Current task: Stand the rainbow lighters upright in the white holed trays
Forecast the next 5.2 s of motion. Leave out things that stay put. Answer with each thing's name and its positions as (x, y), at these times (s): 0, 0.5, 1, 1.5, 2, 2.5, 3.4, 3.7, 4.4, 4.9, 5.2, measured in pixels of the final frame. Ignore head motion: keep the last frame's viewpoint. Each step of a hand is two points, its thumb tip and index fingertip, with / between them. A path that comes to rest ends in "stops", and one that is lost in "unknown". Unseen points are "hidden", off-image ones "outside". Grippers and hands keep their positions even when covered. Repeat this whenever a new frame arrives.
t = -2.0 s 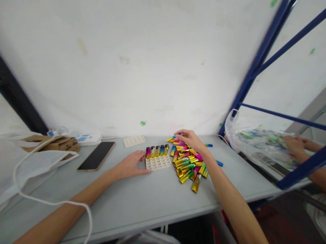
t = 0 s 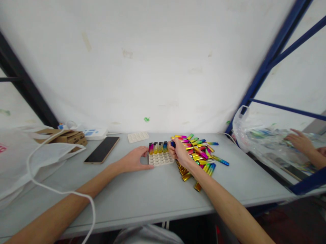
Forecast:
blue and gold lighter: (173, 145) (162, 146) (156, 150) (153, 151) stops
pink and gold lighter: hidden hidden hidden hidden hidden (184, 137) (179, 135) (175, 138) (172, 144) (161, 152) (160, 152)
right hand: (170, 138)/(173, 149) (161, 149)/(160, 150) (154, 151)/(156, 153) (151, 153)/(156, 153) (179, 137)/(178, 138) (183, 139)/(182, 139) (177, 130)/(176, 130) (169, 135)/(172, 143) (167, 141)/(172, 149) (158, 150)/(162, 153) (157, 150)/(161, 153)

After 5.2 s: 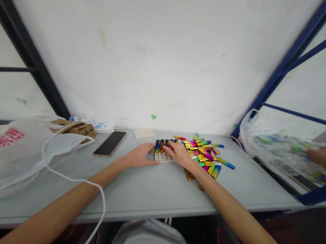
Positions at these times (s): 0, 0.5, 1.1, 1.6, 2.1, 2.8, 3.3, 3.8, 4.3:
pink and gold lighter: hidden hidden (206, 150) (198, 135) (181, 135) (176, 143) (175, 142) (170, 147) (167, 145)
right hand: (163, 147)/(166, 151) (159, 149)/(166, 152) (203, 154)/(206, 154) (197, 135)/(197, 136) (178, 133)/(176, 138) (169, 140)/(175, 148) (170, 139)/(174, 146) (168, 144)/(173, 150) (167, 148)/(170, 149)

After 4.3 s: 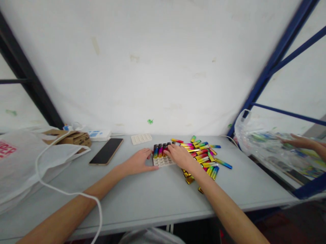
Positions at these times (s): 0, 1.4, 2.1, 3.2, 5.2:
red and gold lighter: hidden (182, 135) (181, 138) (179, 141) (168, 151)
right hand: (165, 152)/(168, 153) (179, 136)/(181, 132) (180, 131)/(178, 139) (179, 132)/(172, 139) (177, 144)/(175, 142)

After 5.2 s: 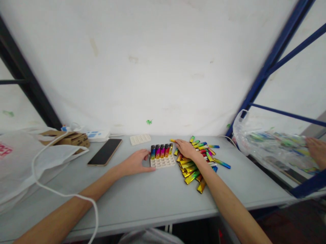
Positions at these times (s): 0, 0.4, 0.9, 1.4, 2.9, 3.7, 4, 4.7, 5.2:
red and gold lighter: (175, 141) (176, 142) (182, 139) hidden (174, 150) (171, 149) stops
green and gold lighter: (192, 139) (192, 139) (192, 139) (192, 139) (192, 139) (192, 139) (193, 137) (189, 133) (183, 143)
right hand: (176, 145)/(174, 142) (177, 143)/(175, 143) (179, 135)/(180, 140) unknown

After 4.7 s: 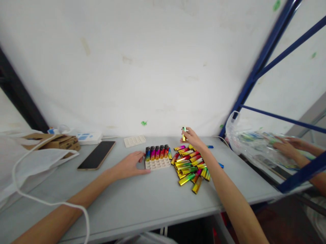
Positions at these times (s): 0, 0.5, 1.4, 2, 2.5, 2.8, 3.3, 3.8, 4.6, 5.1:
green and gold lighter: (184, 134) (178, 145) (174, 148) (162, 153) (156, 157) (153, 159) (148, 157) stops
right hand: (181, 132)/(181, 131) (171, 141)/(177, 150) (168, 146)/(174, 153) (158, 153)/(162, 157) (152, 156)/(155, 161) (150, 160)/(152, 162) (154, 157)/(156, 160) (194, 137)/(195, 139) (193, 145)/(193, 145) (197, 152)/(195, 149)

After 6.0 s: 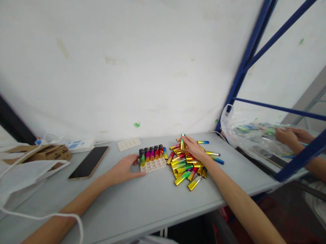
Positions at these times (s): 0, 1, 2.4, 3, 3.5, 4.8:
green and gold lighter: (182, 141) hidden (148, 162) (149, 160) stops

